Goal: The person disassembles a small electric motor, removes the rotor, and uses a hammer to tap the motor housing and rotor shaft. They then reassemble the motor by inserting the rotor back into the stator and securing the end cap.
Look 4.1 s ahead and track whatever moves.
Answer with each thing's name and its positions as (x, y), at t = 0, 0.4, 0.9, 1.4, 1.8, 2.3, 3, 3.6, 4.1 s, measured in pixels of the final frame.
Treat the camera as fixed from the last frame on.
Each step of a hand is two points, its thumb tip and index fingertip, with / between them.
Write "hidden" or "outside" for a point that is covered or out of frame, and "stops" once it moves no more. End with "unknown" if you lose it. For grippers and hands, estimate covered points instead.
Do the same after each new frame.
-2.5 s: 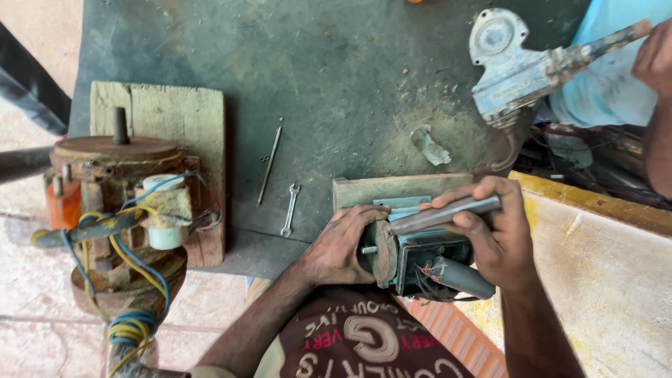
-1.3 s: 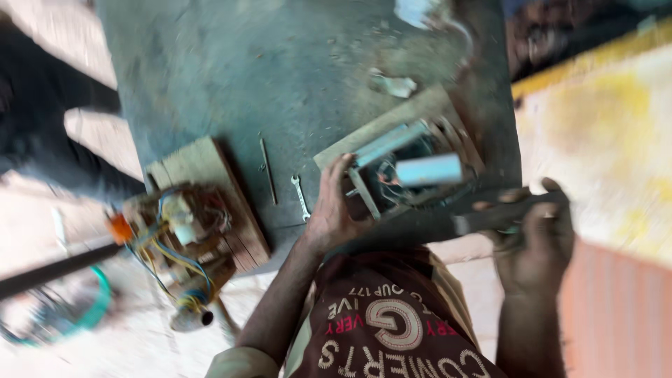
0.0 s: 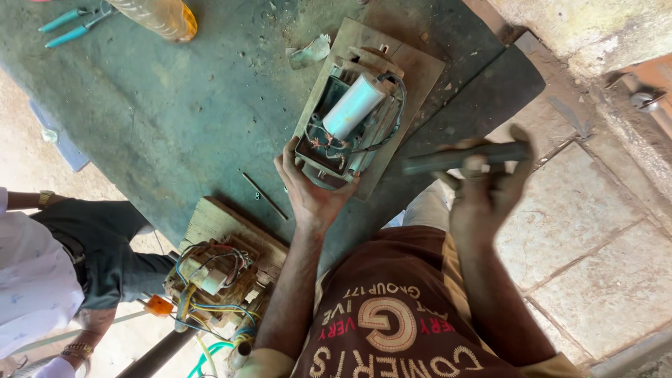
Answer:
dark metal rod: (466, 159) (457, 159) (418, 162) (450, 90) (259, 139) (267, 139) (253, 155) (240, 97) (349, 103)
round motor end cap: (320, 174) (317, 174) (320, 172) (309, 199) (313, 202) (303, 194) (307, 192) (311, 192) (305, 190)
motor housing with capacitor: (344, 121) (344, 120) (346, 122) (327, 156) (327, 167) (312, 162) (317, 164) (318, 157) (315, 156)
left hand: (355, 176)/(291, 140) (352, 175)/(289, 139) (353, 170)/(292, 133) (340, 207)/(268, 176) (339, 217)/(276, 179) (324, 208)/(276, 169) (326, 209)/(282, 166) (332, 207)/(283, 165) (332, 203)/(272, 169)
right hand: (453, 158)/(488, 130) (446, 161)/(469, 134) (432, 150)/(454, 121) (445, 84)/(484, 46) (262, 136)/(253, 103) (266, 125)/(257, 102) (244, 130)/(236, 106) (241, 105)/(235, 99) (349, 99)/(359, 67)

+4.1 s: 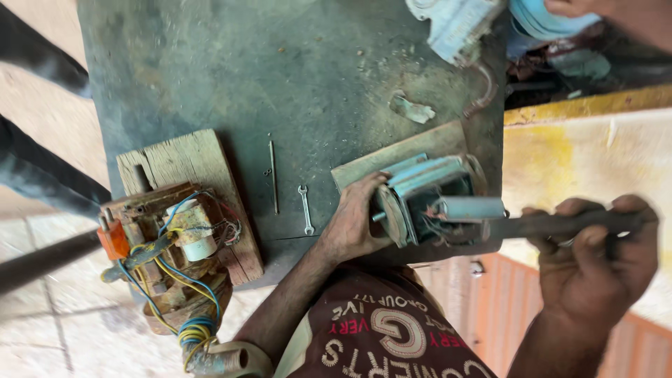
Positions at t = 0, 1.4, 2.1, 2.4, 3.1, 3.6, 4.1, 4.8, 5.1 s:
dark metal rod: (562, 226) (464, 254) (470, 247) (587, 240) (458, 162) (526, 129) (451, 165) (475, 267) (471, 276)
round motor end cap: (390, 215) (412, 210) (411, 206) (392, 213) (398, 215) (399, 214) (399, 217) (406, 215) (410, 224)
motor housing with capacitor: (433, 202) (468, 190) (464, 186) (440, 195) (441, 204) (440, 198) (442, 208) (463, 197) (466, 210)
left hand: (393, 239)/(382, 176) (406, 225)/(408, 163) (404, 225)/(405, 162) (395, 236)/(381, 167) (398, 238)/(396, 177) (395, 236)/(398, 176) (399, 237)/(396, 179) (410, 235)/(401, 173) (407, 238)/(407, 180)
right hand: (586, 235)/(602, 220) (482, 256)/(490, 242) (495, 254)/(505, 242) (606, 254)/(623, 244) (481, 153)/(493, 125) (495, 128)/(515, 95) (478, 148)/(490, 120) (502, 279)/(518, 269) (498, 291)/(513, 280)

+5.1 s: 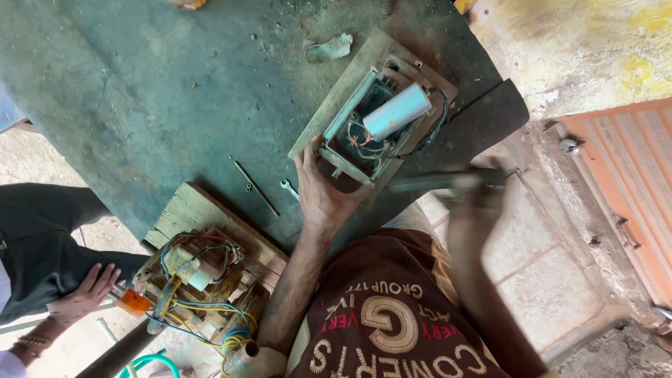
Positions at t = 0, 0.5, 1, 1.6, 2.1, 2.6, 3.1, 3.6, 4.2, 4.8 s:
dark metal rod: (446, 181) (436, 188) (458, 185) (452, 195) (336, 253) (262, 236) (275, 241) (275, 241) (271, 221) (449, 150)
round motor end cap: (341, 172) (311, 218) (233, 198) (231, 141) (237, 124) stops
motor housing with capacitor: (373, 126) (345, 137) stops
left hand: (368, 185)/(313, 138) (343, 228)/(272, 200) (231, 216)/(215, 200) (223, 173)/(213, 172) (300, 283)/(292, 274) (296, 331)/(293, 320) (255, 217)/(263, 193) (261, 188)/(280, 154) (278, 326)/(295, 288) (290, 143)/(277, 117)
right hand: (468, 178)/(486, 157) (456, 187)/(465, 166) (472, 181)/(481, 159) (456, 192)/(463, 163) (336, 266)/(325, 250) (284, 274)/(272, 267) (349, 270)/(339, 264) (374, 246)/(360, 236) (278, 252)/(273, 237) (462, 159)/(442, 145)

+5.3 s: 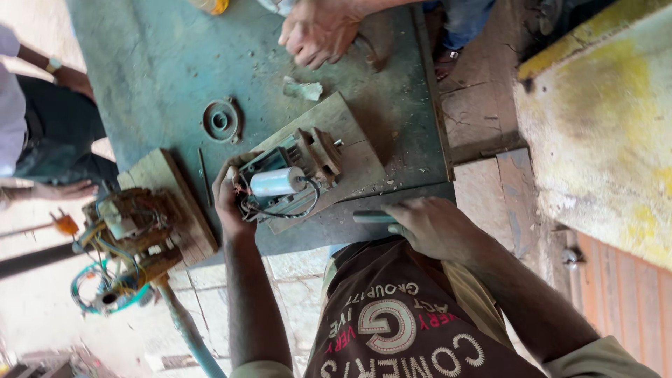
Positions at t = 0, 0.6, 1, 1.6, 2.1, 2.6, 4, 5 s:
dark metal rod: (386, 217) (387, 174) (340, 152) (327, 130) (298, 94) (361, 105) (354, 98) (354, 98)
rotor with end bracket: (320, 153) (320, 153) (320, 153) (320, 153) (320, 153) (320, 153) (321, 162) (355, 146)
left hand: (227, 175)/(252, 155) (227, 169)/(245, 152) (229, 171)/(242, 153) (241, 177)/(251, 166) (237, 179)/(249, 168) (232, 183)/(239, 170) (265, 243)/(262, 237) (274, 244)/(272, 237)
right hand: (391, 229)/(385, 208) (400, 195)/(403, 163) (365, 166)/(352, 134) (359, 133)/(337, 107) (330, 101)/(308, 77) (374, 113)/(377, 95) (335, 196)/(298, 123) (371, 180)/(342, 103)

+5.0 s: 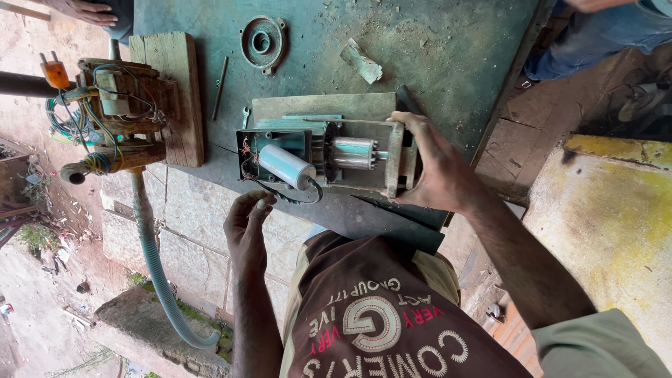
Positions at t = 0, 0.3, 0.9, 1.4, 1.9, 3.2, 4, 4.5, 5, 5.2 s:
rotor with end bracket: (384, 156) (406, 161) (487, 198) (495, 287) (469, 285) (466, 270) (439, 212) (401, 153) (389, 145) (386, 144)
left hand: (264, 202)/(265, 194) (274, 211)/(274, 201) (391, 292)/(404, 263) (440, 227)/(489, 214) (415, 255)/(482, 198) (429, 252)/(447, 202) (413, 246)/(420, 171) (333, 239)/(339, 201) (327, 247)/(331, 211) (325, 248)/(329, 212)
right hand: (380, 200)/(395, 115) (403, 202)/(422, 117) (471, 231)/(529, 155) (470, 285)/outside (490, 343)/(611, 343) (423, 302)/(541, 245) (439, 253)/(497, 169) (416, 191)/(437, 103) (404, 177)/(418, 94) (402, 176)/(416, 94)

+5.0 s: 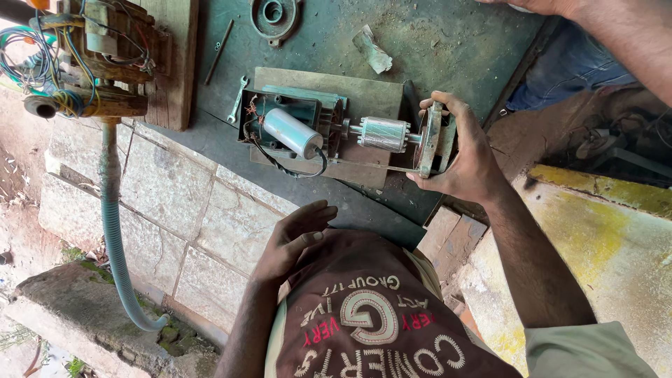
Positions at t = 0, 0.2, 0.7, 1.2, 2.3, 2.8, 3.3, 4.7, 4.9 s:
rotor with end bracket: (407, 138) (405, 136) (401, 134) (399, 134) (383, 134) (373, 133) (374, 134) (352, 136) (350, 139)
left hand: (319, 237)/(325, 203) (317, 238)/(323, 204) (316, 239)/(322, 204) (316, 240)/(321, 204) (315, 239)/(318, 202) (312, 240)/(315, 203) (310, 240)/(314, 203) (297, 231)/(301, 197) (292, 229)/(296, 196)
right hand: (407, 175)/(435, 95) (405, 174)/(432, 95) (400, 171)/(430, 91) (397, 171)/(428, 92) (377, 173)/(404, 94) (367, 171)/(392, 92) (367, 171)/(390, 92) (334, 186)/(349, 90) (333, 189)/(347, 92)

